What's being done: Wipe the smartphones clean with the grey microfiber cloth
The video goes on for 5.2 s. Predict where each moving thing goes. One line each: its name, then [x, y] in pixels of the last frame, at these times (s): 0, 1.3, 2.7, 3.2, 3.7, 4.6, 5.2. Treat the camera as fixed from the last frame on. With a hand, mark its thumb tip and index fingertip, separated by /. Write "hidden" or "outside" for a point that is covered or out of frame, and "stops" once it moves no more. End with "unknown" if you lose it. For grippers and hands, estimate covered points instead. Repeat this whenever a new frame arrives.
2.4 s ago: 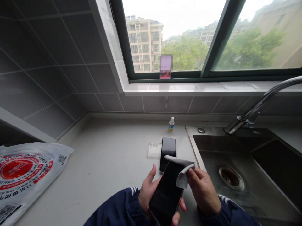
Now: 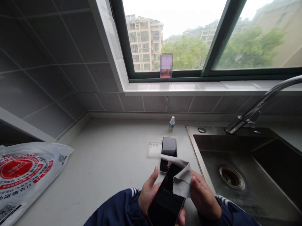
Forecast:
grey microfiber cloth: [182, 175] [180, 175] [180, 176] [182, 174] [181, 175] [178, 180] [179, 169]
left hand: [158, 166]/[191, 186] [158, 166]/[188, 198] [158, 168]/[191, 203] [159, 166]/[185, 198] [159, 166]/[187, 200] [158, 166]/[191, 202] [157, 165]/[185, 207]
right hand: [192, 176]/[175, 167] [189, 175]/[174, 167] [189, 179]/[173, 168] [184, 174]/[179, 168] [193, 172]/[176, 173] [187, 182]/[173, 167] [186, 169]/[178, 171]

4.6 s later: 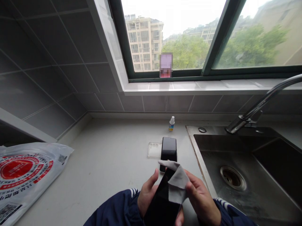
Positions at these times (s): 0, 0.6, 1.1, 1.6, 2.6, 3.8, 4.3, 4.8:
light pink smartphone: [165, 201] [167, 198] [166, 178] [162, 174] [165, 187] [158, 176] [160, 179] [163, 181]
grey microfiber cloth: [177, 180] [179, 169] [183, 166] [183, 166] [164, 176] [162, 183] [172, 163] [167, 168]
left hand: [158, 167]/[190, 203] [157, 165]/[185, 208] [154, 162]/[178, 174] [150, 164]/[169, 165] [161, 190]/[169, 164] [147, 165]/[164, 160] unknown
right hand: [187, 182]/[173, 167] [186, 170]/[178, 171] [189, 165]/[182, 164] [189, 165]/[180, 162] [176, 223]/[164, 176] [166, 217]/[161, 183] [173, 202]/[172, 166] [173, 202]/[168, 170]

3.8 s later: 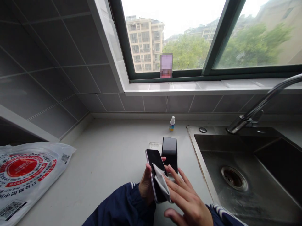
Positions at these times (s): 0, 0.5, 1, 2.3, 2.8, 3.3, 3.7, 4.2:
light pink smartphone: [158, 175] [160, 177] [163, 180] [159, 167] [154, 168] [153, 169] [160, 177] [165, 193]
grey microfiber cloth: [161, 182] [171, 162] [167, 167] [170, 189] [181, 178] [159, 177] [159, 174] [162, 167]
right hand: [165, 214]/[161, 182] [172, 200]/[172, 165] [172, 201]/[168, 169] [174, 175]/[168, 178] [181, 173]/[176, 176] [165, 204]/[158, 182] [162, 206]/[159, 176] [165, 200]/[161, 174]

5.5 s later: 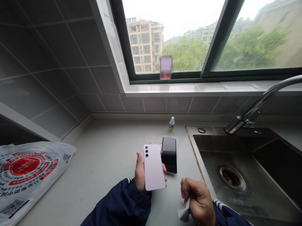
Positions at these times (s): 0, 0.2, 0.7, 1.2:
light pink smartphone: [154, 167] [147, 161] [145, 151] [150, 151]
grey microfiber cloth: [184, 210] [186, 211] [180, 211] [178, 212]
left hand: [140, 152]/[162, 152] [138, 149]/[153, 146] [144, 146]/[143, 143] [149, 152]/[144, 142]
right hand: [188, 201]/[189, 202] [187, 200]/[188, 200] [187, 204]/[179, 202] [186, 206]/[176, 204]

